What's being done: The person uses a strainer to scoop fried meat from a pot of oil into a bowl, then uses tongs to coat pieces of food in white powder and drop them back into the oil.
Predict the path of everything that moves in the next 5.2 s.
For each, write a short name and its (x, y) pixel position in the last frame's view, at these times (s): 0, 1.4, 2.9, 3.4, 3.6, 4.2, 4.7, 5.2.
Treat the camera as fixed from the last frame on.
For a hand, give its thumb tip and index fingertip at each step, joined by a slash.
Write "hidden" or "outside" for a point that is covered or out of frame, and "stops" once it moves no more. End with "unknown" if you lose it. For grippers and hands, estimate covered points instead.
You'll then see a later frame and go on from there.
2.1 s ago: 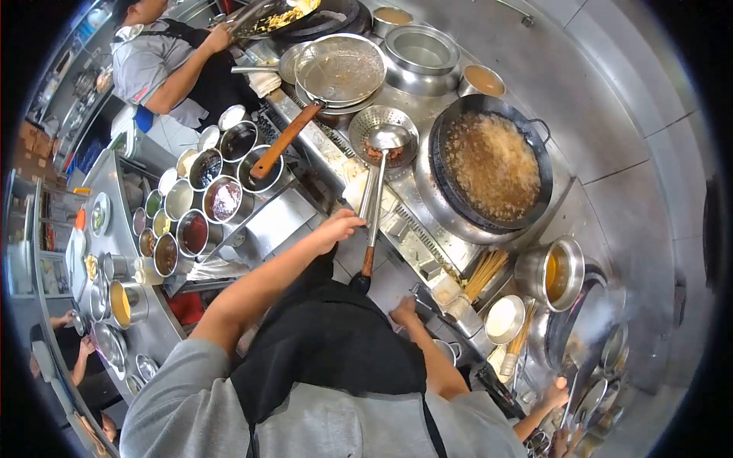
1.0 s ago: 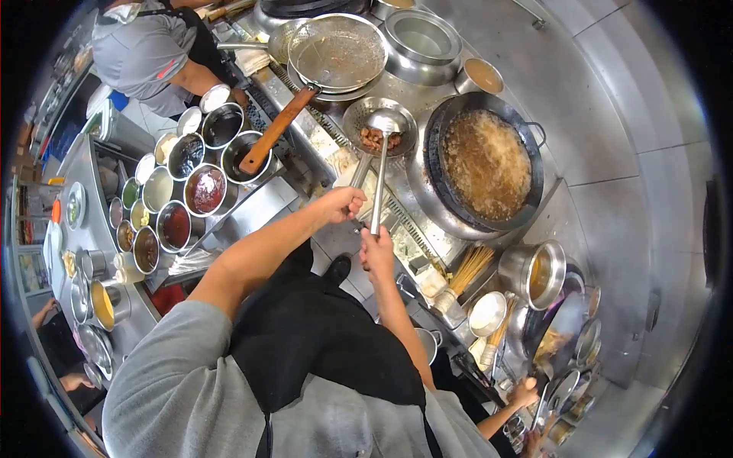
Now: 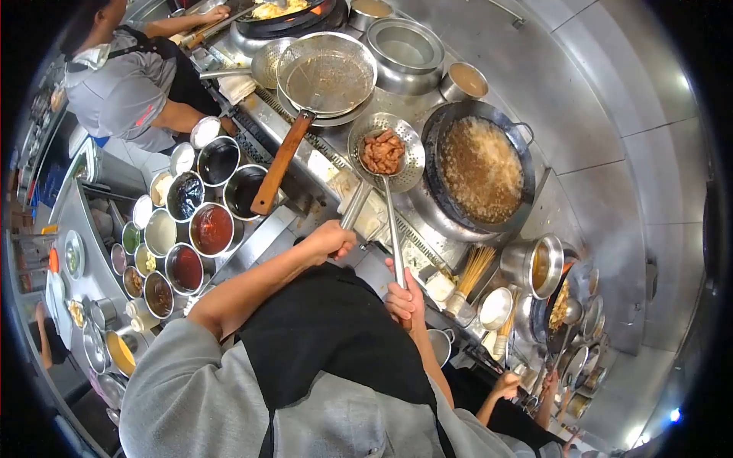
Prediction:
long steel ladle with wooden grip: (389, 200) (165, 403) (170, 403) (415, 243) (471, 216) (420, 202) (525, 202) (505, 215)
mesh strainer with wooden handle: (324, 80) (324, 80) (324, 80) (324, 80) (326, 80) (330, 80) (489, 98) (485, 148)
small brown fried meat pieces: (383, 152) (150, 456) outside hidden hidden hidden hidden hidden
left hand: (355, 238)/(348, 242) (262, 379)/(269, 370) (246, 391)/(249, 380) (240, 282)/(246, 270) (277, 196)/(263, 177) (277, 179)/(271, 171) (398, 143)/(401, 130) (424, 187)/(422, 177)
right hand: (409, 271)/(390, 262) (230, 403)/(225, 399) (225, 418)/(225, 408) (402, 347)/(398, 325) (440, 299)/(442, 284) (414, 283)/(415, 272) (489, 236)/(490, 240) (482, 240)/(480, 238)

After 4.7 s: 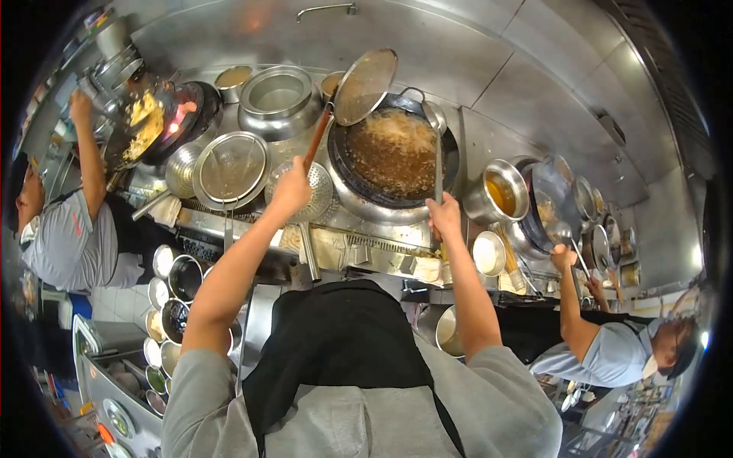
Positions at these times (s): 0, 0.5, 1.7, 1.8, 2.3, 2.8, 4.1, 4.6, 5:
long steel ladle with wooden grip: (439, 152) (429, 175) (384, 174) (354, 191) (306, 225) hidden (314, 218) (369, 176) (411, 172)
mesh strainer with wooden handle: (362, 90) (385, 132) (319, 116) (289, 118) (228, 151) (196, 151) (228, 173) (229, 173) (225, 152)
mesh strainer with metal handle: (233, 169) (233, 169) (233, 169) (233, 169) (233, 169) (283, 116) (225, 156) (230, 160) (226, 144)
golden fried chicken wings: hidden (396, 140) (336, 113) (306, 115) (243, 144) (207, 147) hidden hidden (243, 182)
left hand: (303, 180)/(299, 169) (344, 200)/(339, 193) (270, 252)/(265, 244) (249, 260)/(243, 253) (220, 273)/(215, 269) (197, 269)/(192, 264) (226, 246)/(245, 245) (229, 250)/(230, 251) (211, 245)/(219, 248)
right hand: (428, 201)/(433, 204) (424, 208)/(422, 208) (402, 247)/(394, 238) (379, 262)/(374, 253) (314, 272)/(314, 257) (269, 213)/(272, 216) (338, 271)/(349, 263) (390, 267)/(389, 263) (426, 213)/(420, 219)

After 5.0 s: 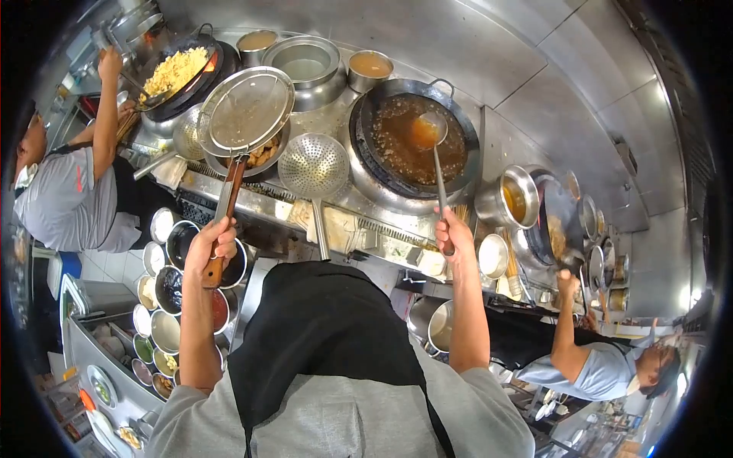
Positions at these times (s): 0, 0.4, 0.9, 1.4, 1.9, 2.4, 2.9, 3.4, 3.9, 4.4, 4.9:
long steel ladle with wooden grip: (438, 166) (400, 150) (307, 151) (414, 137) (427, 164) (338, 144) (324, 128) (437, 166) (383, 147) (294, 148) (268, 148)
mesh strainer with wooden handle: (244, 117) (235, 121) (233, 123) (227, 124) (235, 119) (230, 112) (226, 113) (233, 108) (231, 114) (223, 110) (218, 108)
mesh strainer with metal handle: (251, 109) (234, 112) (228, 115) (225, 116) (235, 111) (228, 104) (224, 105) (234, 99) (233, 105) (223, 101) (219, 100)
left hand: (223, 217)/(230, 221) (213, 216)/(224, 220) (210, 215)/(220, 217) (206, 216)/(216, 217) (206, 213)/(218, 213) (200, 212)/(211, 213) (196, 210)/(207, 211) (199, 204)/(211, 204) (198, 208)/(210, 207) (187, 213)/(197, 215) (182, 212)/(192, 212)
right hand: (447, 210)/(439, 215) (443, 207)/(418, 204) (338, 193)/(331, 196) (422, 209)/(423, 202) (451, 210)/(437, 207) (389, 190)/(366, 191) (361, 210)/(361, 195) (446, 214)/(439, 212) (431, 204)/(406, 199) (331, 179)/(322, 185) (304, 181)/(310, 173)

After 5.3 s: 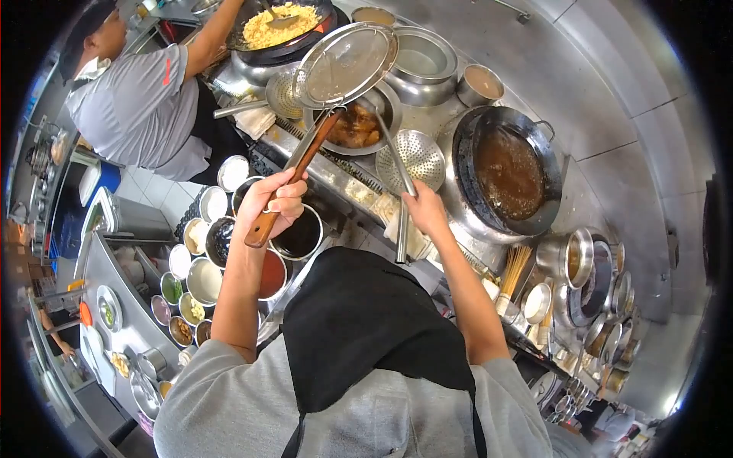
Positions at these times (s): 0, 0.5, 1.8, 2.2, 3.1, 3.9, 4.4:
long steel ladle with wooden grip: (388, 140) (523, 196) (412, 203) (418, 203) hidden (418, 202) (418, 202)
mesh strainer with wooden handle: (346, 71) (350, 88) (348, 111) (352, 107) stops
mesh strainer with metal handle: (352, 63) (355, 82) (353, 103) stops
steel bowl of white powder: hidden hidden hidden outside outside (279, 376) (540, 312)
left hand: (289, 169)/(305, 173) (308, 180)/(321, 186) (323, 210)/(328, 210) (241, 306)/(239, 302) (273, 448)/(274, 448) (261, 376)/(252, 358) (403, 318)/(399, 294)
right hand: (405, 197)/(412, 190) (495, 260)/(496, 254) (423, 281)/(430, 269) (398, 277)/(396, 272) (316, 294)/(318, 292) (402, 308)/(405, 308) (460, 302)/(465, 294)

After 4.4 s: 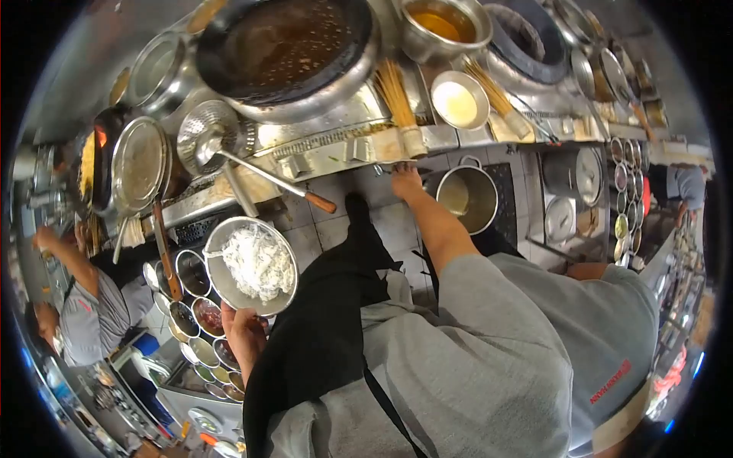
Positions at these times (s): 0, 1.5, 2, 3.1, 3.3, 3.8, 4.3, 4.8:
steel bowl of white powder: (251, 266) (205, 178) (169, 193) (185, 341) (203, 355) (206, 251) (186, 229) (146, 229)
metal tongs: hidden (355, 184) (214, 207) (228, 11) (221, 95) (270, 207) (233, 44) (209, 47)
white powder-coated food strips: hidden hidden (194, 181) (233, 59) (233, 59) (233, 59) (233, 59) hidden
white powder-coated food strips: hidden hidden hidden hidden hidden (208, 209) (190, 87) (189, 86)
left hand: (249, 310)/(237, 289) (219, 187)/(216, 178) (194, 208)/(189, 199) (235, 331)/(221, 304) (250, 331)/(236, 311) (237, 244)/(227, 234) (216, 232)/(208, 214) (177, 233)/(174, 222)
right hand: (396, 181)/(396, 168) (401, 216)/(429, 240) (233, 232)/(242, 207) (250, 26)/(271, 3) (267, 113)/(270, 73) (323, 224)/(313, 189) (277, 48)/(284, 22) (227, 62)/(238, 29)

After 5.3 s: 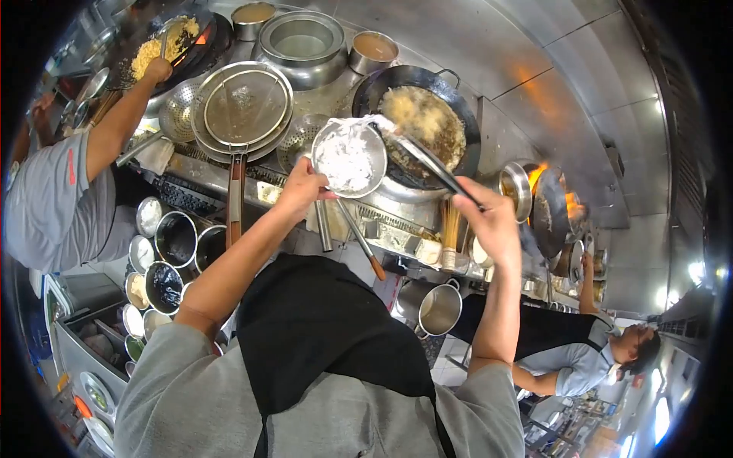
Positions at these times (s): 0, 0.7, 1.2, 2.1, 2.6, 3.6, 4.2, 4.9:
steel bowl of white powder: (349, 158) (264, 140) (231, 163) (339, 147) (342, 181) (358, 174) (359, 168) (353, 168)
metal tongs: (431, 164) (451, 144) (355, 162) (389, 194) (460, 143) (461, 178) (401, 203) (456, 147)
white powder-coated food strips: (364, 124) (416, 113) hidden hidden hidden hidden hidden hidden
white powder-coated food strips: hidden hidden hidden (353, 163) (423, 135) hidden hidden hidden
left hand: (328, 180)/(322, 171) (253, 182)/(245, 170) (222, 209)/(215, 195) (318, 182)/(309, 172) (324, 208)/(319, 194) (341, 203)/(331, 197) (337, 196)/(326, 188) (335, 193)/(326, 184)
right hand: (457, 200)/(459, 180) (459, 171)/(467, 160) (372, 177)/(375, 169) (415, 227)/(418, 209) (475, 164)/(479, 154) (474, 205)/(476, 193) (426, 227)/(428, 210) (463, 166)/(469, 158)

